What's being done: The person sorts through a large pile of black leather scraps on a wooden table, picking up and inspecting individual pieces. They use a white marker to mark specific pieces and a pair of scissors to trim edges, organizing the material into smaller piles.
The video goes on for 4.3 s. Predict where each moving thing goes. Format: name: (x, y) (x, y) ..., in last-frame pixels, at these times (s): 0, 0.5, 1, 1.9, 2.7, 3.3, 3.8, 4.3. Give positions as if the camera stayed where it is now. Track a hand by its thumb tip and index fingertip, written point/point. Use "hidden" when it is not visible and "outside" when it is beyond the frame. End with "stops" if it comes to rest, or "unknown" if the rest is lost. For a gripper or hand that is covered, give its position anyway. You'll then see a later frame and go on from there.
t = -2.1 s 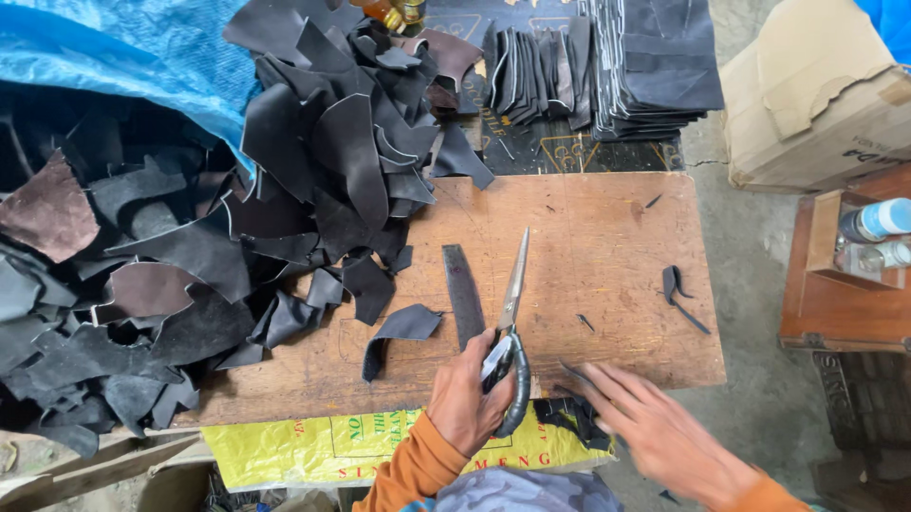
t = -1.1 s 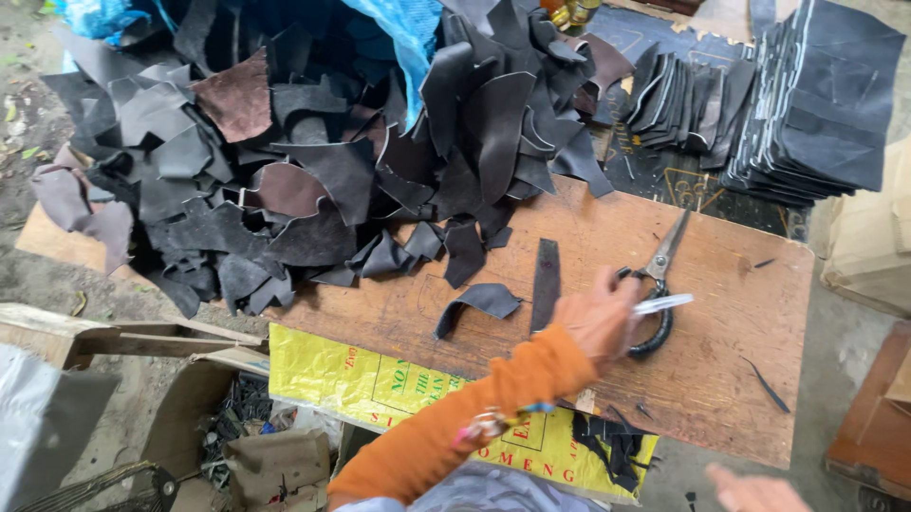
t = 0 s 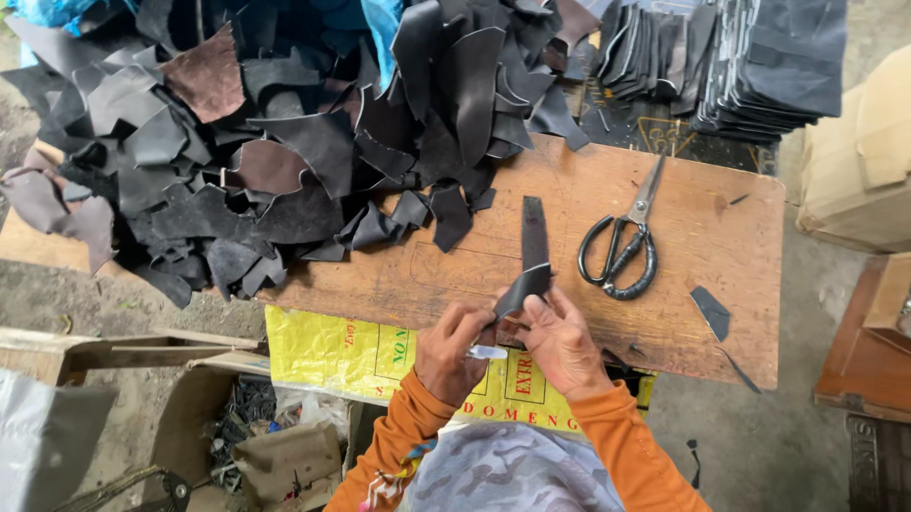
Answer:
white marker pen: (485, 353) (456, 279) (492, 285) (502, 191) outside (502, 244) (511, 190) (406, 254)
long dark leather template strip: (534, 252) (534, 252) (534, 252) (534, 252) (534, 252) (534, 252) (529, 270) (496, 275)
narrow curled black leather scrap: (521, 290) (553, 287) (561, 306) (569, 291) (551, 238) (573, 192) stops
broad tapered black leather piece: (471, 92) (471, 92) (471, 92) (471, 92) (541, 111) (597, 304) (587, 306) (547, 279)
left hand: (493, 330)/(489, 314) (503, 298)/(504, 286) (529, 304)/(523, 304) (514, 213)/(504, 200) (507, 54)/(488, 40) (521, 269)/(493, 245) (533, 234)/(516, 222) (445, 254)/(424, 239)
right hand: (536, 300)/(524, 279) (559, 291)/(560, 274) (573, 309)/(581, 290) (588, 296)/(599, 276) (574, 243)/(581, 217) (624, 320)/(636, 285) (618, 334)/(624, 314) (589, 308)/(579, 295)

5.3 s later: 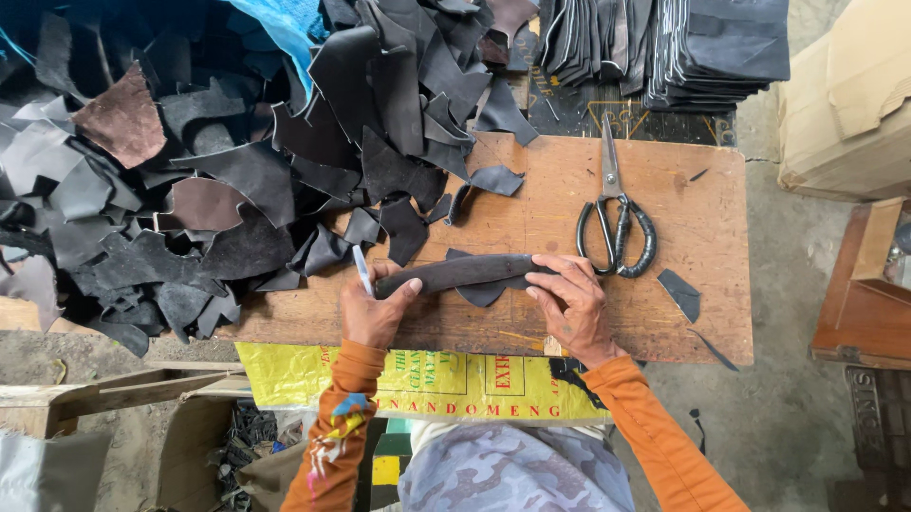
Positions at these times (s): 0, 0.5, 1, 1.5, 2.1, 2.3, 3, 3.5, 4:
white marker pen: (363, 272) (388, 256) stops
long dark leather template strip: (467, 272) (476, 272) stops
left hand: (415, 278)/(399, 269) (431, 279)/(415, 270) (431, 279)/(419, 266) (434, 278)/(421, 267) (436, 278)/(424, 268) (438, 279)/(424, 267) (435, 274)/(418, 266) (432, 268)/(409, 263) (432, 274)/(410, 272)
right hand: (535, 288)/(534, 271) (553, 296)/(538, 275) (555, 320)/(536, 279) (556, 323)/(538, 280) (556, 321)/(539, 280) (557, 321)/(540, 280) (548, 314)/(538, 274) (536, 317)/(505, 269) (537, 317)/(504, 273)

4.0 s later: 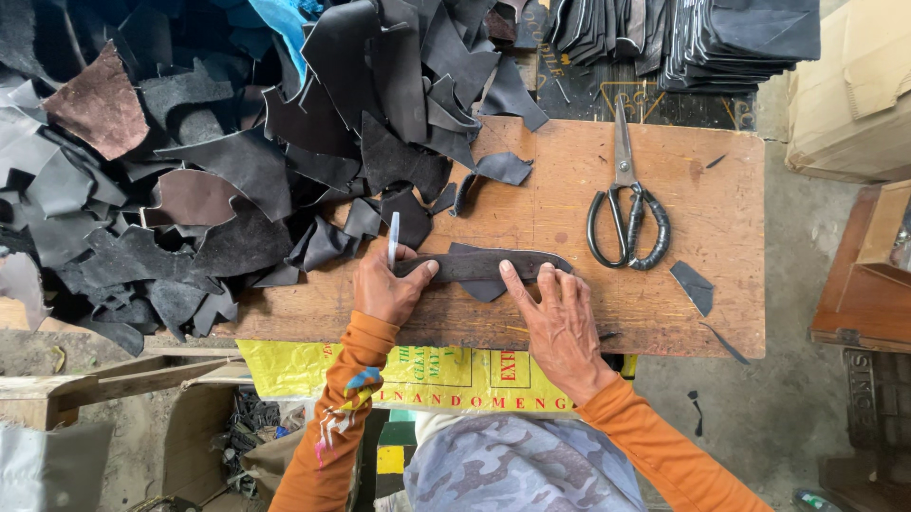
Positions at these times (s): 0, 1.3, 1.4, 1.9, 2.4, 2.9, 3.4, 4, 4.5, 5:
white marker pen: (393, 242) (357, 268) (442, 239) (593, 205) (593, 221) (592, 216) (596, 219) (565, 213) (439, 217) (404, 223)
left hand: (433, 264)/(410, 262) (430, 244)/(426, 234) (497, 242)/(496, 230) (563, 242)/(580, 237) (559, 256)/(577, 250) (561, 253)/(574, 247) (560, 245)/(577, 235) (549, 243)/(553, 240) (455, 237)/(453, 232) (436, 236)/(435, 236)
right hand: (541, 308)/(507, 264) (502, 307)/(486, 262) (499, 308)/(487, 268) (497, 303)/(492, 273) (497, 307)/(492, 277) (498, 307)/(493, 277) (496, 302)/(489, 265) (491, 298)/(488, 264) (502, 303)/(471, 259) (506, 308)/(471, 261)

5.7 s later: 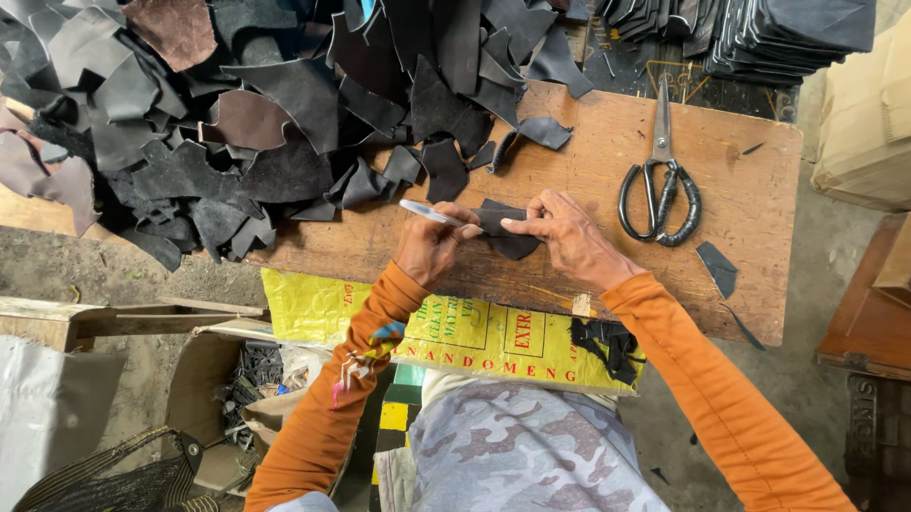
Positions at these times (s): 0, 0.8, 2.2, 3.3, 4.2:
white marker pen: (433, 215) (436, 216) (520, 273) (548, 288) (426, 190)
left hand: (475, 228)/(473, 221) (475, 232)/(474, 228) (536, 266)/(548, 255) (568, 273)/(578, 264) (426, 230)/(413, 231)
right hand: (544, 235)/(505, 226) (556, 235)/(520, 231) (573, 251)/(524, 237) (572, 252)/(522, 238) (564, 255)/(543, 222)

